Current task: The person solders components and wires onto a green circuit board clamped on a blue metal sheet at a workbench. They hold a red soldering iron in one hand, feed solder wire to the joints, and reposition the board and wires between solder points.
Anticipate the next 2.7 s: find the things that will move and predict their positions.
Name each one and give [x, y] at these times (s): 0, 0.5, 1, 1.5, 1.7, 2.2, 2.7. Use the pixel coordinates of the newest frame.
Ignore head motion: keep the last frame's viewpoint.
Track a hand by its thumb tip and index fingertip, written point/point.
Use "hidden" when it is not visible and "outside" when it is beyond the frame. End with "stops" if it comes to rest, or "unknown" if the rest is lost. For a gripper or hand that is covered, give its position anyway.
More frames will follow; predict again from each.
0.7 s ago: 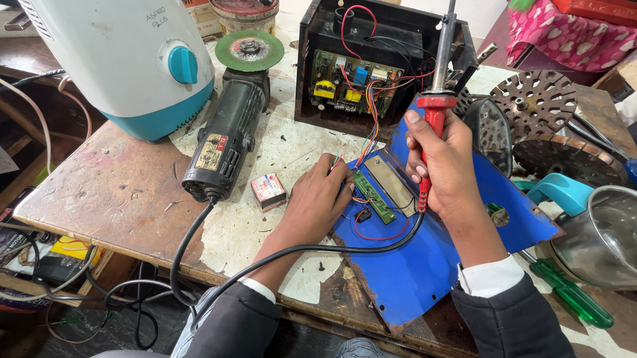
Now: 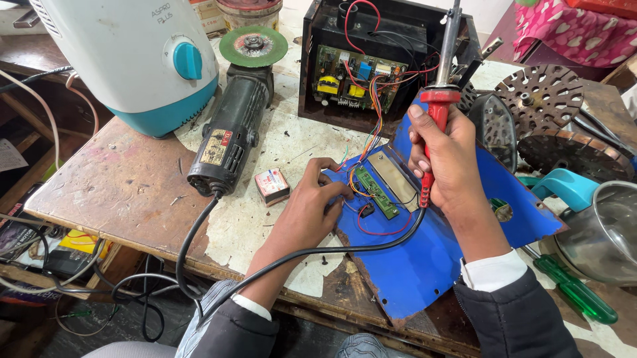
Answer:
red soldering iron: [440, 100] [424, 93] [410, 107] [395, 115] [397, 114] [406, 111] [398, 113]
left hand: [340, 205]/[347, 196] [344, 185]/[352, 176] [359, 160]/[359, 155] [361, 158]/[360, 151] [360, 160]/[358, 151] [349, 152]/[351, 145] [353, 161]/[352, 152]
right hand: [415, 108]/[422, 117] [410, 113]/[410, 116] [380, 156]/[393, 116] [369, 151]/[381, 127] [368, 146]/[385, 136] [374, 145]/[392, 132] [368, 147]/[384, 140]

